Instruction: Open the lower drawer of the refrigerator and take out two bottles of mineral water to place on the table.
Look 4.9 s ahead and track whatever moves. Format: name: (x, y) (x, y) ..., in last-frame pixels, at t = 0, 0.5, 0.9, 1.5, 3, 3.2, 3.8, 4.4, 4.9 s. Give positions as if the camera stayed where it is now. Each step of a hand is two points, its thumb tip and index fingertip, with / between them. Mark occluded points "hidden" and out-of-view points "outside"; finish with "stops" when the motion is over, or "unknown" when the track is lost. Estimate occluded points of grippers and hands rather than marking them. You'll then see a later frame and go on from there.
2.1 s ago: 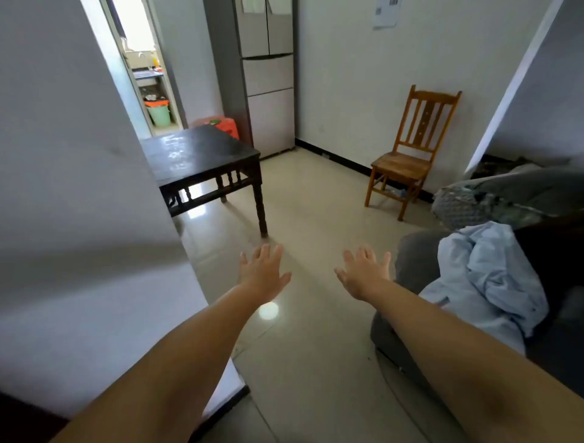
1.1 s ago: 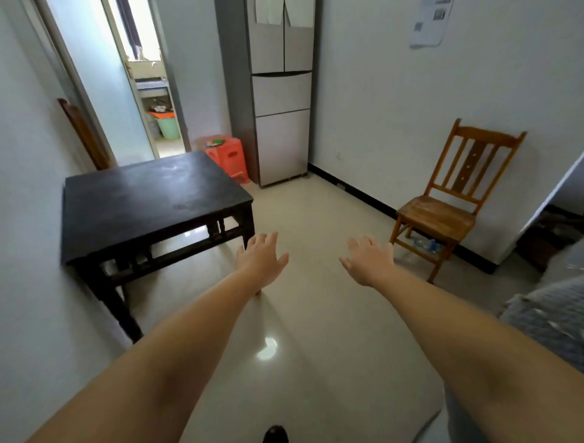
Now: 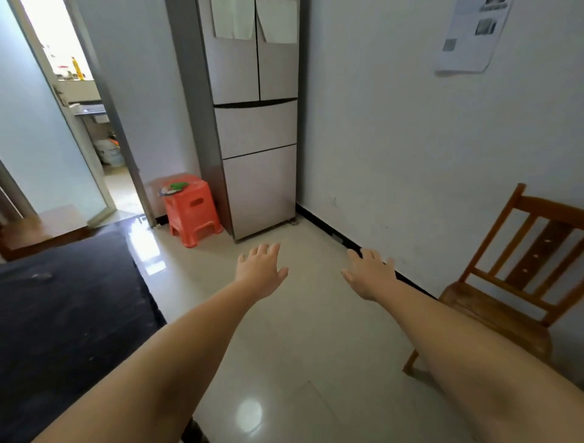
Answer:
refrigerator middle door: (258, 129) (258, 129) (258, 129) (258, 129) (268, 125) (272, 126) (307, 138) (319, 132) (321, 132)
left hand: (287, 266)/(277, 241) (289, 184)/(282, 173) (283, 163)/(276, 157) (259, 142)/(250, 139) (236, 123)/(226, 127) (250, 130)/(241, 131) (299, 120)/(304, 108) (337, 117)/(341, 106) (340, 115)/(344, 105)
right hand: (344, 267)/(350, 250) (326, 185)/(333, 179) (310, 162)/(314, 157) (283, 138)/(284, 135) (249, 119)/(246, 111) (260, 117)/(257, 114) (307, 110)/(308, 111) (350, 114)/(349, 107) (354, 115)/(353, 107)

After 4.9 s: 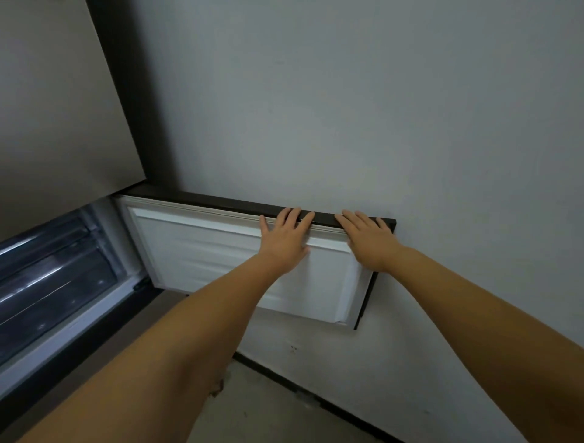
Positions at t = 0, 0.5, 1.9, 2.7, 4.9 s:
refrigerator middle door: (242, 256) (254, 236) stops
clear plastic refrigerator drawer: (55, 301) (55, 301) outside (52, 371) (34, 406)
red-label water bottle: hidden hidden hidden outside (1, 371)
red-label water bottle: hidden hidden hidden (82, 318) (105, 300)
left hand: (309, 244)/(311, 208) (193, 342)/(188, 319) outside outside (41, 340)/(37, 324)
right hand: (353, 239)/(339, 211) (259, 314)/(246, 302) (48, 275)/(42, 277) (116, 326)/(102, 325) (93, 271)/(104, 279)

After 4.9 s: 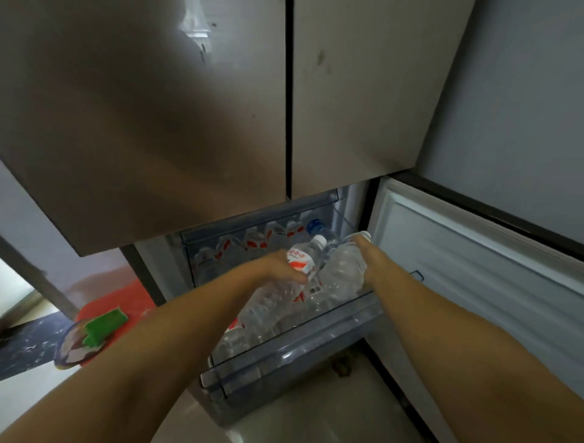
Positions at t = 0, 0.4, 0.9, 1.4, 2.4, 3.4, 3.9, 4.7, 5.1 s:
red-label water bottle: (281, 290) (354, 276) (447, 354) outside hidden hidden hidden hidden hidden
red-label water bottle: (345, 268) (425, 274) (571, 419) outside hidden hidden hidden hidden hidden
left hand: (307, 281)/(299, 264) (381, 268)/(364, 254) (478, 368)/(453, 328) outside unknown
right hand: (347, 240)/(344, 248) (415, 246)/(415, 251) (526, 385)/(562, 368) outside unknown

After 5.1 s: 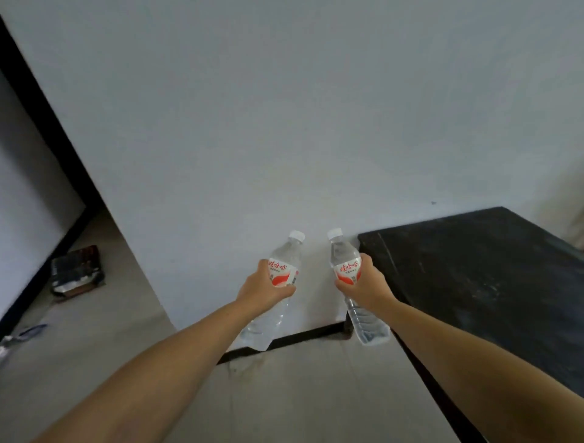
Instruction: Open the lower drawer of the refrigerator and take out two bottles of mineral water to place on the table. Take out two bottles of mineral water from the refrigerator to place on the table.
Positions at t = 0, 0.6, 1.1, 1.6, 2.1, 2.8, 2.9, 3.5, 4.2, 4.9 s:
red-label water bottle: (276, 291) (336, 210) (406, 209) (479, 203) (511, 197) (504, 202) (504, 202) (504, 202) (504, 202) hidden
red-label water bottle: (356, 288) (391, 227) (458, 241) (529, 219) (548, 208) (541, 218) (541, 218) (541, 218) (541, 218) hidden
left hand: (296, 286)/(275, 265) (351, 208)/(344, 194) (418, 210)/(415, 199) (487, 204)/(483, 196) (520, 200)/(514, 190) (505, 202)/(492, 189) (504, 197)/(492, 184) (472, 185)/(469, 185) (402, 185)/(400, 185) (285, 216)/(279, 215)
right hand: (335, 281)/(351, 258) (379, 214)/(399, 207) (446, 227)/(474, 227) (519, 209)/(552, 211) (534, 202)/(567, 202) (528, 213)/(571, 218) (532, 212)/(575, 215) (511, 206)/(531, 203) (436, 189)/(440, 189) (314, 204)/(311, 201)

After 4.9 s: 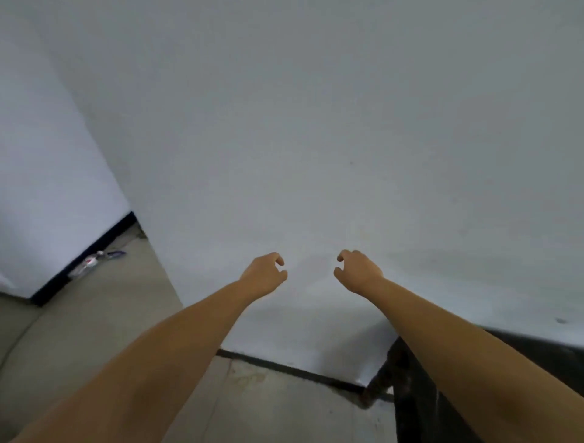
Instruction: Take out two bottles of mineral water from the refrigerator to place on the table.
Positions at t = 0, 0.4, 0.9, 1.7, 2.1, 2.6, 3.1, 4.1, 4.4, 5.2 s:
left hand: (286, 271)/(283, 265) (43, 334)/(43, 323) outside unknown
right hand: (337, 265)/(340, 257) (131, 293)/(140, 282) outside unknown

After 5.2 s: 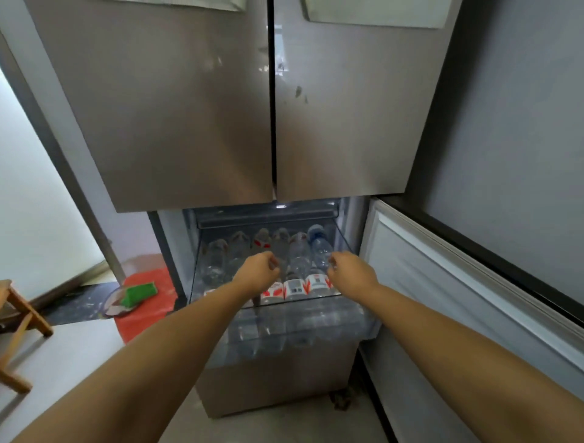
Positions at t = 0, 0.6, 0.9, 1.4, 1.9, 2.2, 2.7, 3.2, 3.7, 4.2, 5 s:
red-label water bottle: (299, 254) (299, 254) (299, 254) (299, 263) (301, 277) (304, 287) (297, 283) (306, 271) (373, 298) outside hidden
blue-label water bottle: (320, 248) (320, 248) (320, 248) (319, 255) (323, 271) (327, 278) (331, 274) (344, 264) (426, 324) outside hidden
left hand: (277, 267)/(276, 265) (307, 256)/(303, 245) (317, 272)/(304, 241) (304, 281)/(302, 247) (306, 269)/(303, 263) (311, 262)/(290, 255) (316, 266)/(297, 252) (316, 241)/(316, 257) (387, 299)/(379, 272) outside unknown
right hand: (329, 265)/(331, 263) (321, 248)/(326, 244) (315, 252)/(324, 241) (314, 273)/(326, 249) (312, 279)/(329, 281) (311, 267)/(329, 266) (317, 265)/(326, 274) (340, 244)/(334, 256) (402, 310)/(433, 304) outside unknown

